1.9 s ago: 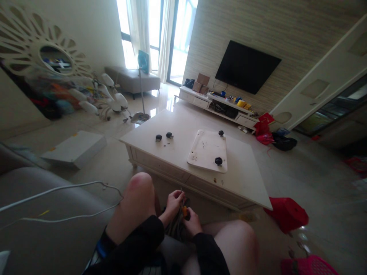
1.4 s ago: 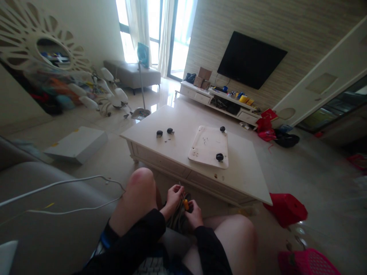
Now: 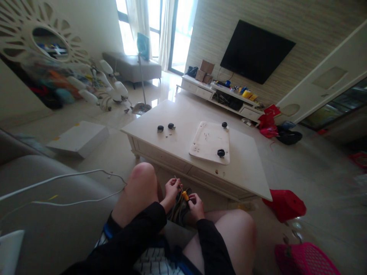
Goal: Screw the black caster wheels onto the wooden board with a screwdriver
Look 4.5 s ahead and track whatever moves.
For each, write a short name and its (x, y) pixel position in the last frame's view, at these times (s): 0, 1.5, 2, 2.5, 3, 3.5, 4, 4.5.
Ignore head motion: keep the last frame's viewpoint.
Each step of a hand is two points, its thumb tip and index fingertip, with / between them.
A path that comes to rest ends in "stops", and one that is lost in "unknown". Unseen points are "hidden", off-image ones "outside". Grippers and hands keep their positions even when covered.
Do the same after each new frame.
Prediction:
yellow and black screwdriver: (186, 197) (186, 198) (185, 197) (186, 195) (186, 196) (187, 196) (193, 189) (241, 156)
left hand: (182, 178)/(178, 182) (185, 179)/(181, 182) (185, 178)/(181, 181) (184, 178)/(180, 181) (186, 180)/(183, 182) (185, 179)/(182, 182) (184, 170)/(178, 175) (205, 161)/(201, 161)
right hand: (186, 198)/(188, 199) (185, 196)/(185, 199) (184, 196)/(184, 196) (185, 198)/(188, 197) (186, 199)/(190, 195) (185, 201)/(187, 196) (196, 195)/(201, 189) (243, 151)/(243, 153)

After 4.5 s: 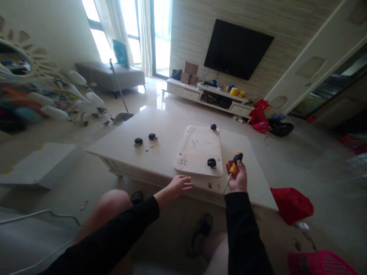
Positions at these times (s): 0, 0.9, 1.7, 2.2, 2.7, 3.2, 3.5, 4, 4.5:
yellow and black screwdriver: (235, 166) (225, 173) (216, 176) (209, 178) (217, 181) (214, 181) (211, 181) (217, 181) (219, 177)
white wooden board with casters: (200, 150) (198, 149) (213, 154) (204, 147) (207, 147) (206, 149) (202, 150) (207, 149) (215, 150)
left hand: (193, 177)/(189, 177) (195, 172)/(191, 172) (202, 172)/(200, 172) (192, 165)/(189, 165) (198, 165)/(193, 165) (197, 167)/(193, 166) (179, 161)/(176, 161) (186, 157)/(180, 152) (202, 164)/(193, 159)
right hand: (237, 159)/(237, 161) (217, 168)/(225, 170) unknown

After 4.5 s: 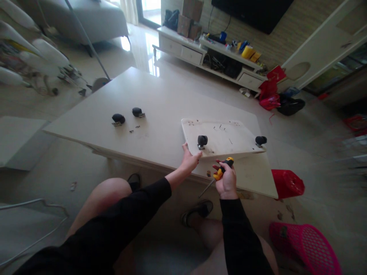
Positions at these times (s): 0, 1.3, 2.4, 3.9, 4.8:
yellow and black screwdriver: (222, 170) (203, 127) (201, 124) (192, 118) (194, 118)
white wooden board with casters: (221, 137) (219, 148) stops
left hand: (202, 152)/(191, 144) (173, 143)/(177, 138) (186, 141)/(187, 141) (184, 139)/(182, 139) (185, 138)/(183, 139)
right hand: (219, 163)/(223, 162) (200, 129)/(211, 117) (196, 128)/(205, 112) (188, 123)/(193, 113) (184, 120)/(193, 114)

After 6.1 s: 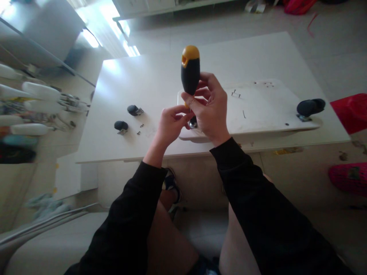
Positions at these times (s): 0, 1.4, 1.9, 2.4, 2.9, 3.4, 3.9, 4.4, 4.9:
yellow and black screwdriver: (190, 76) (187, 78) (199, 77) (190, 77) (187, 78) (187, 78) (187, 78) (190, 76) (199, 76)
right hand: (179, 94)/(189, 79) (178, 93)/(183, 76) (178, 90)/(191, 75) (180, 94)/(192, 76) (181, 96)/(187, 71) (180, 95)/(186, 79) (181, 98)/(190, 79) (186, 97)/(193, 79) (185, 94)/(196, 82)

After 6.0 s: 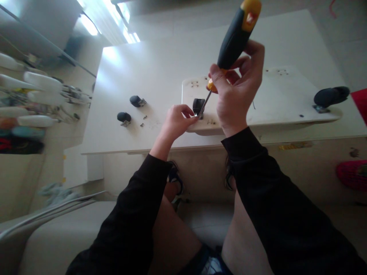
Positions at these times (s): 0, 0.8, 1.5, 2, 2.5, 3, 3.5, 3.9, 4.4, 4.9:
yellow and black screwdriver: (231, 50) (230, 52) (229, 56) (225, 64) (230, 65) (238, 55) (225, 64) (226, 62) (218, 64) (222, 66)
left hand: (196, 119)/(194, 118) (193, 120)/(193, 116) (191, 117)/(192, 117) (183, 119)/(185, 119) (151, 120)/(148, 118) (169, 107)/(169, 103) (194, 115)/(194, 95) (191, 114)/(191, 105) (194, 110)/(196, 106) (207, 107)/(210, 107)
right hand: (213, 68)/(232, 46) (213, 69)/(231, 50) (211, 72)/(232, 55) (209, 77)/(232, 61) (212, 76)/(237, 63) (217, 69)/(241, 53) (207, 77)/(228, 61) (208, 77)/(229, 59) (204, 82)/(220, 58) (200, 83)/(215, 56)

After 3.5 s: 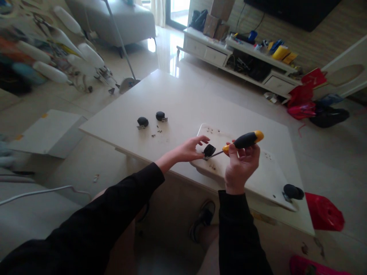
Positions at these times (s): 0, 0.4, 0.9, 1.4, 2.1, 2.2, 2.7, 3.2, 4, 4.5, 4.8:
yellow and black screwdriver: (242, 143) (243, 142) (239, 141) (240, 143) (235, 138) stops
left hand: (204, 155)/(210, 142) (202, 154)/(205, 148) (206, 153)/(209, 151) (216, 156)/(218, 157) (219, 157)/(216, 156) (220, 156)/(217, 155) (219, 156)/(216, 155) (220, 155)/(216, 154) (219, 156)/(215, 156) (219, 156)/(214, 156) (217, 155)/(218, 156)
right hand: (229, 143)/(244, 141) (229, 143)/(245, 141) (226, 145)/(240, 138) (223, 143)/(238, 134) (219, 143)/(237, 139) (220, 143)/(237, 138) (221, 143)/(235, 137) (221, 143)/(234, 138) (219, 143)/(236, 139) (218, 143)/(237, 139) (225, 144)/(235, 138)

